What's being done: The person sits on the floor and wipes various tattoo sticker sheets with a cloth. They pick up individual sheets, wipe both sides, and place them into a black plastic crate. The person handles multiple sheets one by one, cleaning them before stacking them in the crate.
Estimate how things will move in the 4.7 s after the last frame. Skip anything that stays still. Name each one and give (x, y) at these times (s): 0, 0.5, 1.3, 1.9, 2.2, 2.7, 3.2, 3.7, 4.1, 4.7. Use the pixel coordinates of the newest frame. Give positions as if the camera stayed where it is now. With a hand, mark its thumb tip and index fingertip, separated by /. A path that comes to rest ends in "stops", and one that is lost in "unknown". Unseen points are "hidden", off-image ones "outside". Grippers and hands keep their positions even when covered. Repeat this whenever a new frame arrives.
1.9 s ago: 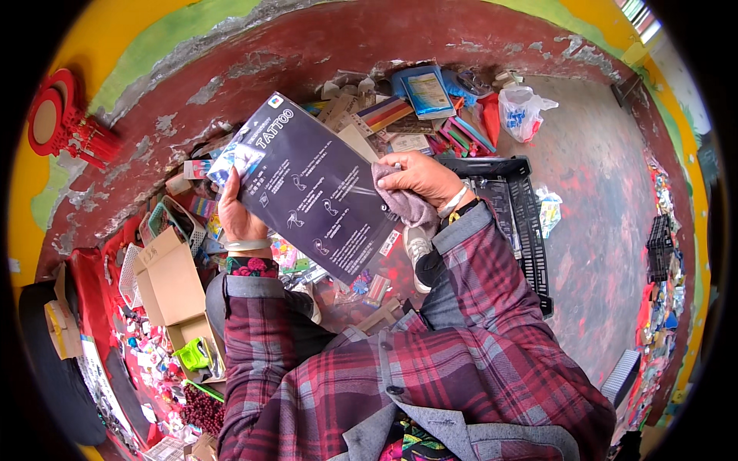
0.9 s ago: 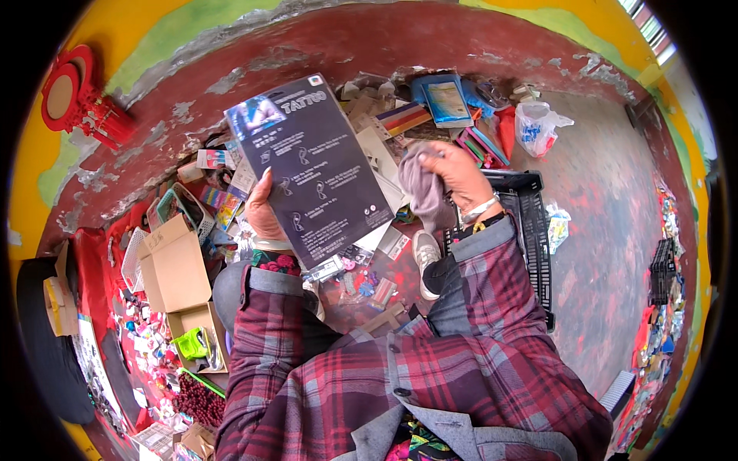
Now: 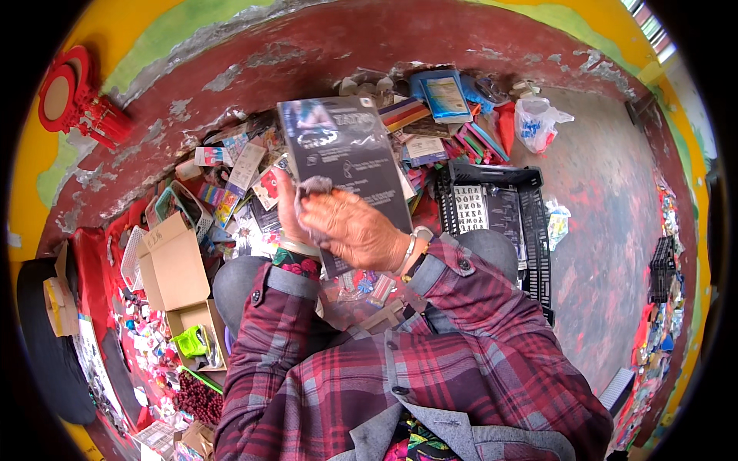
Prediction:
large dark tattoo sticker sheet: (344, 179) (373, 204) (325, 166) (307, 159) (309, 161) (351, 127) (328, 152) (340, 143) (304, 126) (302, 136)
mauve wiping cloth: (314, 198) (365, 169) (369, 192) (414, 194) (414, 213) (397, 207) (419, 158) (323, 171) (338, 172) (406, 207)
left hand: (274, 170)/(319, 162) (330, 184)/(367, 172) (275, 166)/(310, 147) (235, 168)/(263, 147) (245, 163)/(273, 143) (248, 187)/(311, 142) (313, 170)/(329, 158) (278, 169)/(320, 150) (238, 167)/(263, 137) (238, 170)/(260, 147)
right hand: (326, 244)/(304, 215) (356, 171)/(359, 135) (369, 169)/(367, 138) (419, 146)/(404, 146) (392, 166)/(374, 177) (393, 152)/(380, 145) (458, 112)/(432, 112) (323, 212)/(312, 184) (348, 207)/(335, 185) (405, 147)/(380, 163)

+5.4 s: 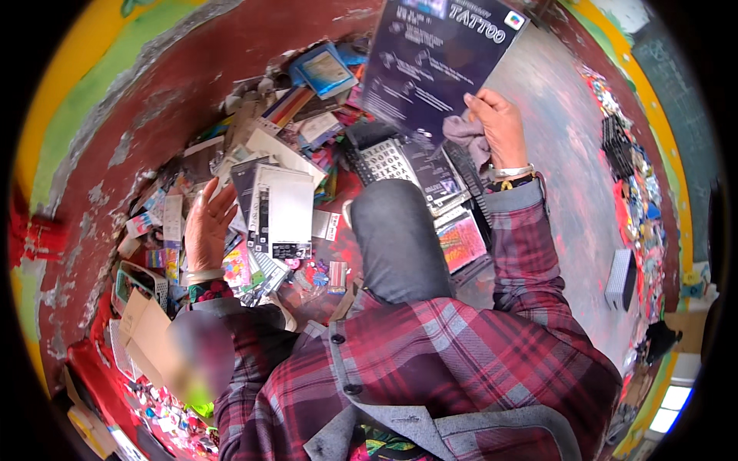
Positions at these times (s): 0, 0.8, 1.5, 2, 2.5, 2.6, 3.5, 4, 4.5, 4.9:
large dark tattoo sticker sheet: (438, 63) (460, 237) (438, 247) (451, 246) hidden hidden hidden hidden hidden hidden
mauve wiping cloth: (466, 135) (472, 261) (451, 268) (440, 149) (331, 168) (333, 168) (327, 176) (335, 166) (335, 202) (322, 210)
colorful skull tattoo sheet: (289, 207) (289, 207) (289, 207) (289, 207) (289, 207) (289, 207) (303, 213) (283, 176) (221, 187) (220, 176)
left hand: (199, 198)/(216, 181) (249, 212)/(253, 204) (259, 227)/(261, 220) (248, 224)/(252, 235) (281, 242)/(272, 239) (284, 238)/(271, 233) (287, 227)/(282, 225) (275, 196)/(272, 199) (219, 213)/(216, 200) (182, 205)/(202, 182)
right hand: (464, 99)/(467, 113) (471, 243)/(467, 243) (453, 264)/(452, 263) (443, 114)/(425, 112) (324, 126)/(313, 132) (324, 126)/(316, 132) (319, 136)/(307, 146) (325, 125)/(316, 130) (291, 167)/(279, 165) (280, 174)/(272, 162)

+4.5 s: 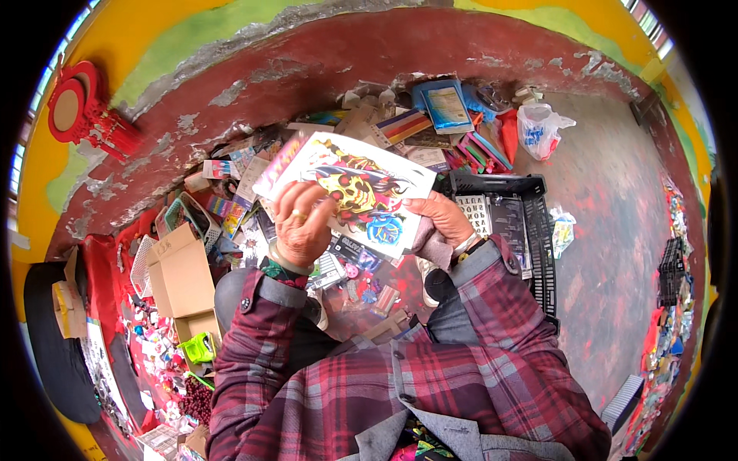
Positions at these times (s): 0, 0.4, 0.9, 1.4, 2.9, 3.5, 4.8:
mauve wiping cloth: (434, 244) (418, 245) (433, 235) (437, 226) (447, 221) (445, 223) (427, 237)
colorful skull tattoo sheet: (348, 190) (345, 176) (328, 194) (319, 192) (308, 194) (313, 197) hidden
scorpion tattoo sheet: hidden hidden (388, 190) (393, 184) (396, 173) (390, 176) (359, 204)
left hand: (325, 207)/(330, 196) (286, 181)/(312, 168) (308, 191)/(315, 176) (296, 186)/(303, 174) (273, 174)/(298, 167) (271, 171)/(302, 163) (336, 191)/(343, 186)
right hand: (409, 197)/(396, 188) (395, 197)/(389, 181) (414, 197)/(405, 187) (423, 188)/(419, 192) (437, 180)/(430, 181) (431, 184)/(423, 183) (401, 200)/(400, 202)

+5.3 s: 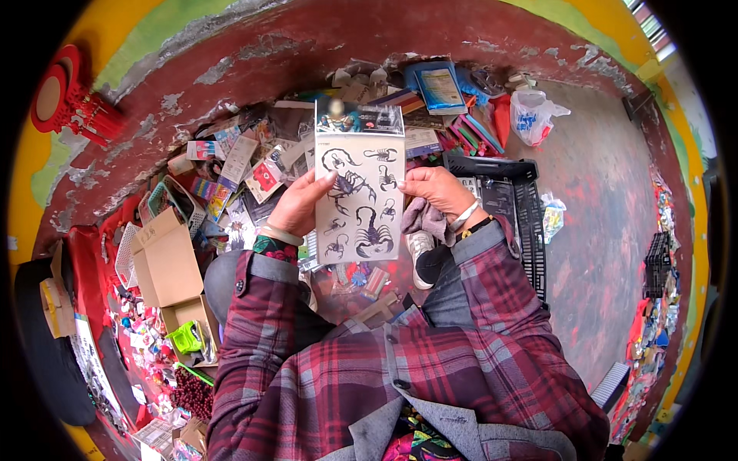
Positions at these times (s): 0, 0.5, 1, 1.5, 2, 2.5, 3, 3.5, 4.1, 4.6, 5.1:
mauve wiping cloth: (424, 219) (427, 224) (353, 149) (396, 163) (339, 173) (414, 150) (408, 203) (412, 156) (341, 193) (358, 168) (352, 159)
colorful skull tattoo sheet: hidden hidden hidden hidden hidden (335, 253) hidden hidden (291, 139) (317, 162) (339, 242)
scorpion tattoo sheet: (359, 184) (355, 200) (378, 229) (361, 206) (358, 183) (337, 174) (352, 198) (349, 179) (344, 164) (353, 164) (333, 161)
left hand: (330, 175)/(341, 166) (319, 166)/(340, 163) (364, 190)/(375, 178) (341, 189)/(351, 172) (316, 167)/(343, 152) (287, 157)/(319, 147) (311, 161)/(330, 157) (328, 176)/(348, 170) (297, 165)/(328, 157) (319, 167)/(342, 156) (318, 170)/(343, 160)
right hand: (400, 183)/(405, 195) (406, 189)/(401, 193) (354, 184)/(349, 158) (392, 143)/(393, 149) (333, 208)/(331, 172) (429, 133)/(418, 130) (373, 173)/(363, 170) (427, 131)/(424, 133) (328, 229)/(312, 200) (343, 200)/(347, 157) (351, 193)/(343, 162)

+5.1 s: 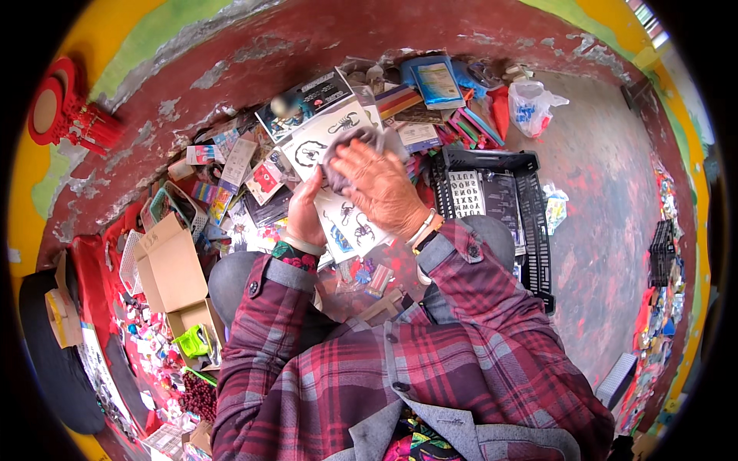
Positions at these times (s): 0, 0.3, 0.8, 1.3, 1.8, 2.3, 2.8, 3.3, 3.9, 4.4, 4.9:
mauve wiping cloth: (349, 156) (410, 156) (414, 176) (459, 161) (427, 179) (436, 171) (346, 178) (433, 132) (363, 147) (418, 160) (351, 175)
colorful skull tattoo sheet: (340, 240) (329, 243) (368, 191) (405, 142) (365, 183) (355, 183) (349, 176) (361, 183) (375, 217) (353, 172) (339, 174)
scorpion tattoo sheet: (331, 159) (340, 161) (357, 173) (289, 173) (365, 265) (362, 254) hidden hidden hidden hidden hidden
left hand: (317, 168)/(341, 158) (315, 176)/(335, 164) (330, 174)/(336, 162) (263, 163)/(264, 145) (312, 162)/(345, 160) (326, 173)/(342, 169) (314, 167)/(344, 159) (330, 183)/(345, 175) (368, 211)/(381, 190) (333, 189)/(338, 164) (311, 164)/(341, 152)
right hand: (350, 190)/(340, 160) (416, 147)/(409, 139) (401, 148)/(390, 153) (453, 128)/(451, 136) (410, 150)/(403, 153) (437, 135)/(431, 136) (338, 225)/(322, 194) (434, 126)/(443, 107) (376, 171)/(373, 141) (422, 139)/(423, 143) (362, 184)/(359, 168)

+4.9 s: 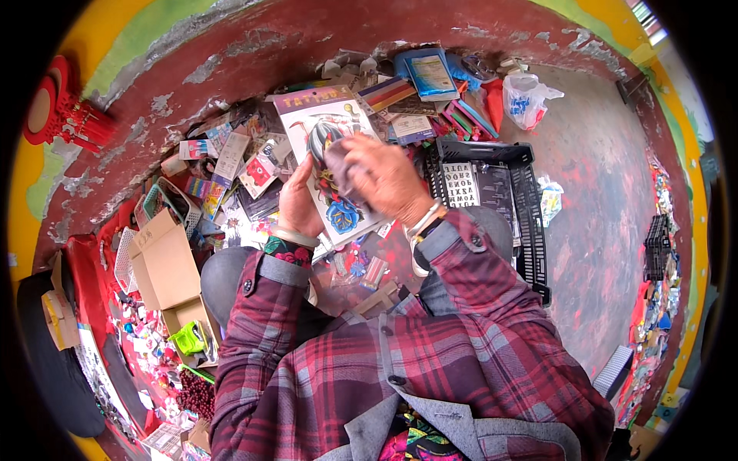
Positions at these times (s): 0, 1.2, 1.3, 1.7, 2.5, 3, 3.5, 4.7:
mauve wiping cloth: (343, 165) (404, 171) (397, 178) (397, 174) (362, 197) (413, 171) (419, 167) (424, 185)
colorful skull tattoo sheet: (331, 165) (322, 151) (335, 156) (354, 145) (316, 139) (309, 150) (305, 147) (307, 170)
scorpion tattoo sheet: hidden hidden hidden (372, 216) (354, 124) (390, 125) (395, 130) (368, 172)
left hand: (302, 155)/(332, 143) (303, 155)/(312, 145) (318, 162)/(326, 152) (316, 155)/(304, 136) (334, 166)/(346, 152) (291, 154)/(294, 140) (291, 160)/(289, 140) (289, 144)/(321, 139)
right hand: (354, 174)/(350, 158) (402, 130)/(399, 141) (386, 143)/(393, 154) (388, 145)/(384, 147) (351, 177)/(348, 162) (413, 133)/(408, 141) (423, 131)/(414, 137) (414, 146)/(397, 146)

